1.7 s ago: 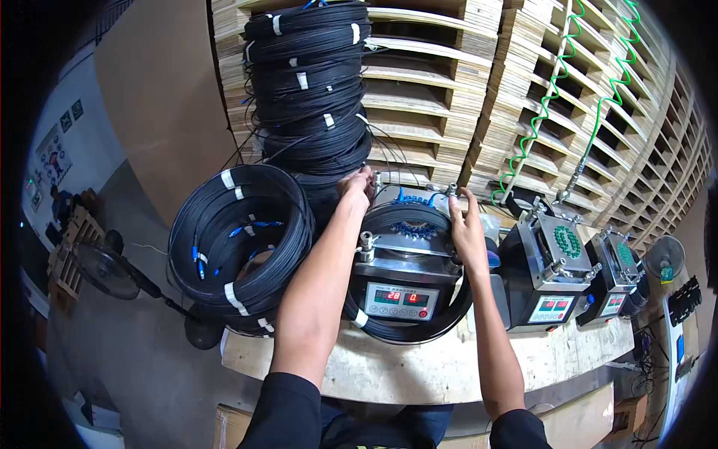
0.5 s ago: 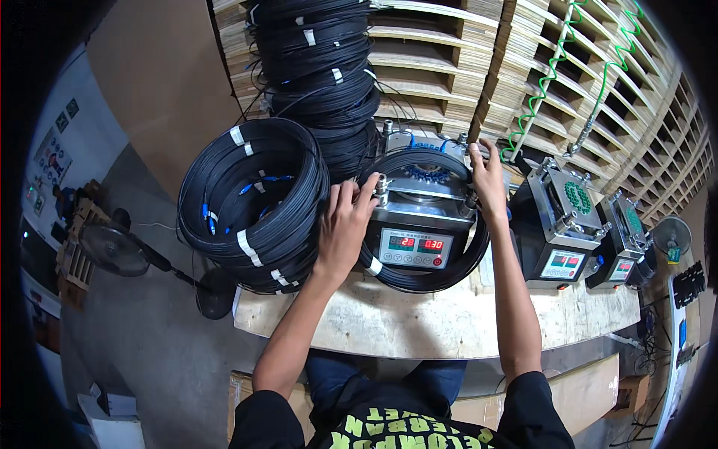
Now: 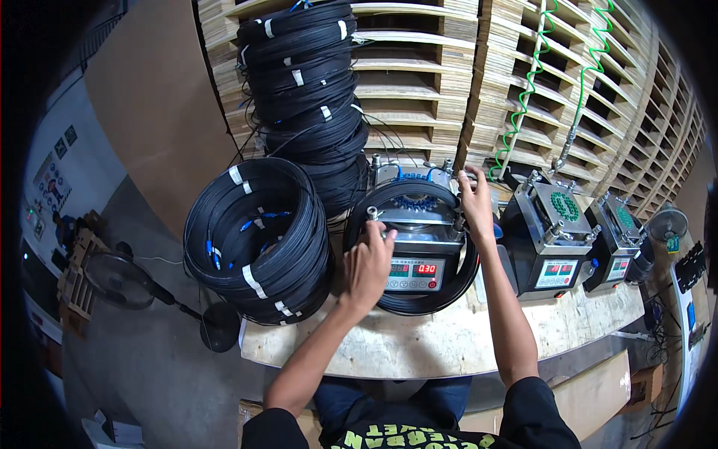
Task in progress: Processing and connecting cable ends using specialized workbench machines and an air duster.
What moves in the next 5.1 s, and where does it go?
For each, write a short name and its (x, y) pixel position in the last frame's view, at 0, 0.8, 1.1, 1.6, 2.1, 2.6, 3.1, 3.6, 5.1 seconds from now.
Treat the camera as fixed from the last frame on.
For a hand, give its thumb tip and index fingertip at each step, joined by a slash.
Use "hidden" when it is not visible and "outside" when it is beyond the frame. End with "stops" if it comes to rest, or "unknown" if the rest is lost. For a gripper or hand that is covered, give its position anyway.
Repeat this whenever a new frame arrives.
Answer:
left hand: (391, 234)/(381, 231) (388, 232)/(352, 193) (389, 232)/(360, 196) (394, 234)/(360, 195) (390, 239)/(357, 204) (387, 234)/(356, 202) (397, 180)/(390, 174) (397, 187)/(394, 177) (387, 189)/(386, 165)
right hand: (460, 173)/(465, 170) (467, 238)/(475, 234) (468, 240)/(472, 239) (424, 227)/(436, 228) (420, 194)/(431, 189) (424, 173)/(426, 174) (424, 177)/(430, 173) (426, 181)/(434, 177) (444, 197)/(444, 174)

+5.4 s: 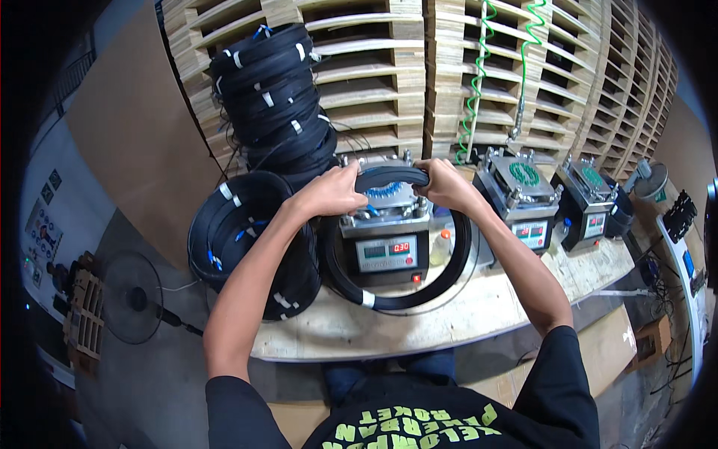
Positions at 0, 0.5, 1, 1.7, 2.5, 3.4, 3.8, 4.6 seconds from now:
black cable coil with blue connectors: (396, 238) (396, 342) (393, 342) (392, 339) stops
square metal fixture plate with blue ring: (383, 193) (383, 193) (383, 193) (383, 193) (379, 179) (354, 151) (344, 153) (342, 152)
left hand: (359, 199)/(352, 179) (372, 312)/(374, 300) (368, 313)/(363, 296) (365, 307)/(363, 304) (345, 186)/(343, 183) (340, 182)/(336, 183) (331, 174)/(329, 178) (337, 180)/(325, 170)
right hand: (420, 189)/(414, 176) (407, 308)/(409, 299) (414, 314)/(415, 296) (416, 307)/(427, 301) (425, 174)/(425, 185) (356, 128)/(359, 138) (383, 141)/(386, 140) (413, 175)/(413, 172)

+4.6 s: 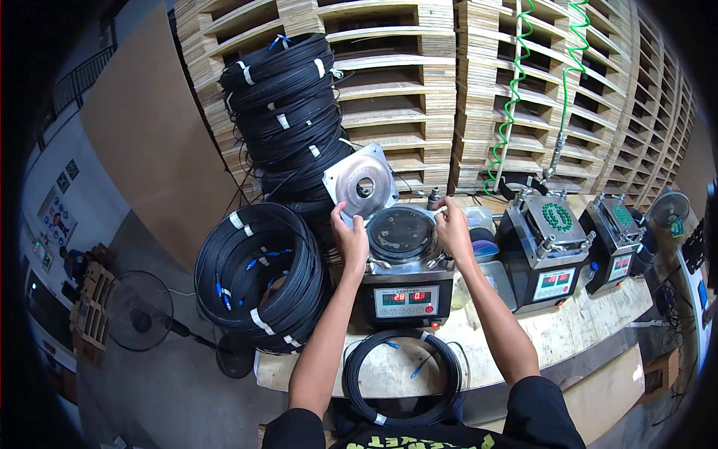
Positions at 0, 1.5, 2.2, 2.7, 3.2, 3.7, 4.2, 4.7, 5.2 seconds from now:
metal air duster gun on green hose: (551, 172) (542, 165) (438, 224) (422, 227) (408, 210) (410, 201) (411, 192) (466, 187) (469, 220)
right hand: (439, 214)/(439, 210) (535, 160)/(538, 160) (426, 223)/(428, 214) (410, 228)/(415, 218) (400, 206)/(403, 201) (401, 198)/(405, 193) (405, 182)/(412, 179) (460, 181)/(459, 178) (463, 212)/(464, 208)

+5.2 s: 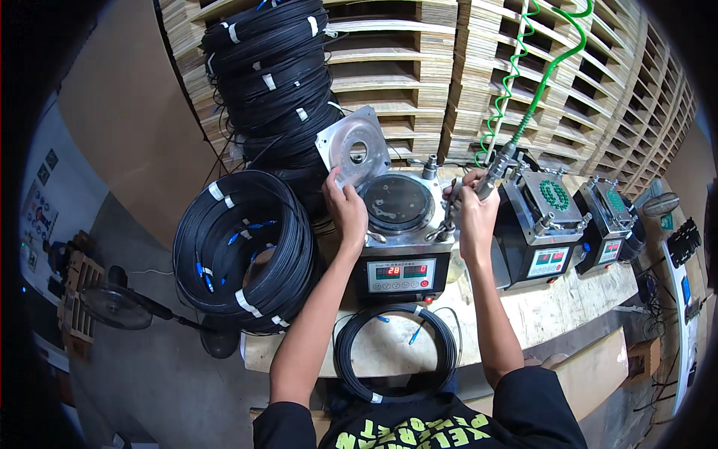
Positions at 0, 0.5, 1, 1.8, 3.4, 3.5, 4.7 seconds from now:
metal air duster gun on green hose: (473, 193) (467, 193) (483, 209) (457, 215) (483, 200) stops
left hand: (344, 186)/(337, 170) (352, 187)/(336, 166) (385, 223)/(404, 197) (372, 197)/(396, 170) (384, 227)/(397, 213) (385, 226)/(397, 212) (401, 206)/(391, 200)
right hand: (466, 184)/(467, 180) (455, 184)/(458, 175) (467, 203)/(468, 193) (440, 210)/(442, 201) (470, 195)/(473, 185) (469, 196)/(472, 185) (466, 196)/(467, 184)

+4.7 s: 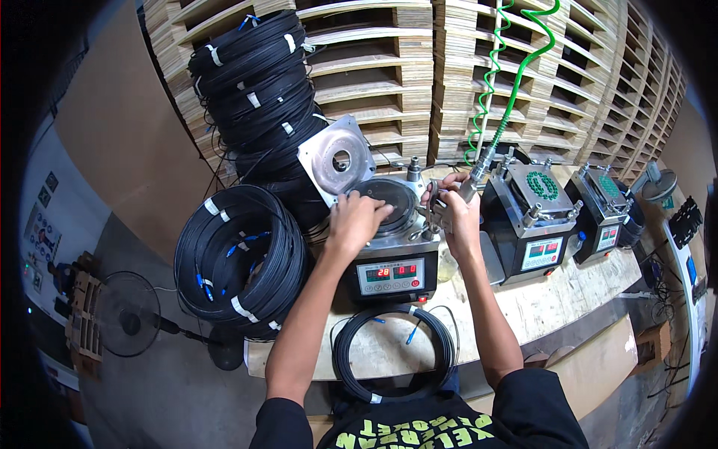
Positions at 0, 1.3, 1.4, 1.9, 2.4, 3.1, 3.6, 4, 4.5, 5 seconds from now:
metal air duster gun on green hose: (455, 196) (528, 140) stops
clear bottle with orange cap: (447, 266) (447, 266) (447, 266) (470, 222) (416, 199) (385, 177) (380, 198) (449, 208) (449, 261) (448, 265)
left hand: (386, 209)/(377, 204) (335, 188)/(314, 169) (336, 188)/(316, 168) (336, 199)/(317, 172) (339, 200)/(322, 173) (341, 203)/(322, 175) (340, 201)/(322, 174) (335, 201)/(317, 174) (330, 198)/(313, 173) (330, 190)/(315, 188)
right hand: (446, 194)/(446, 182) (487, 219)/(481, 208) (469, 252)/(467, 232) (463, 230)/(477, 211) (429, 213)/(414, 186) (398, 186)/(390, 171) (395, 214)/(384, 189) (443, 214)/(450, 192) (440, 273)/(453, 251) (387, 132)/(381, 135)

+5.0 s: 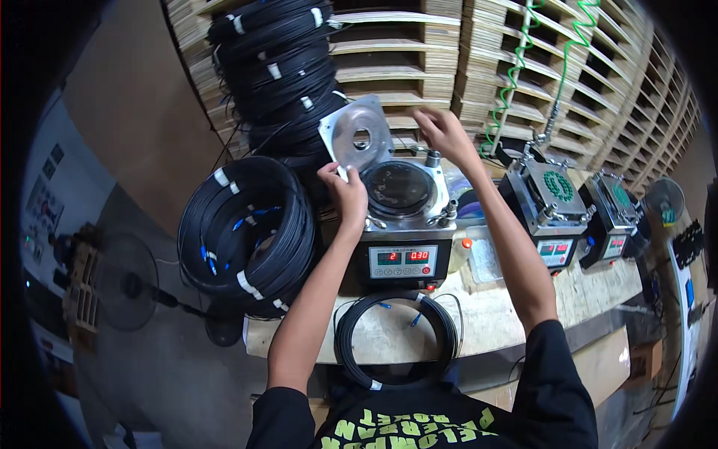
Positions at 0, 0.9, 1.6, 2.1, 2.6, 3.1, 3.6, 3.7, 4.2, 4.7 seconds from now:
black cable coil with blue connectors: (396, 340) (396, 340) (396, 340) (396, 340) (396, 340) (396, 340) (396, 340) (396, 340) (398, 352) (399, 363)
square metal fixture plate with blue ring: (357, 137) (391, 148) (400, 168) (398, 174) (400, 177) stops
left hand: (346, 168)/(330, 165) (381, 173)/(359, 145) (365, 172)/(357, 158) (364, 179)/(356, 165) (367, 185)/(346, 163) (366, 186)/(343, 167) (350, 274)/(350, 265) (359, 300)/(352, 288) (360, 319)/(356, 309) (347, 321)/(358, 318)
right hand: (411, 114)/(404, 117) (421, 122)/(430, 112) (432, 167)/(434, 153) (430, 173)/(436, 157) (431, 176)/(434, 163) (431, 180)/(435, 169) (463, 252)/(459, 243) (452, 291)/(450, 276) (436, 319)/(436, 305) (444, 318)/(432, 316)

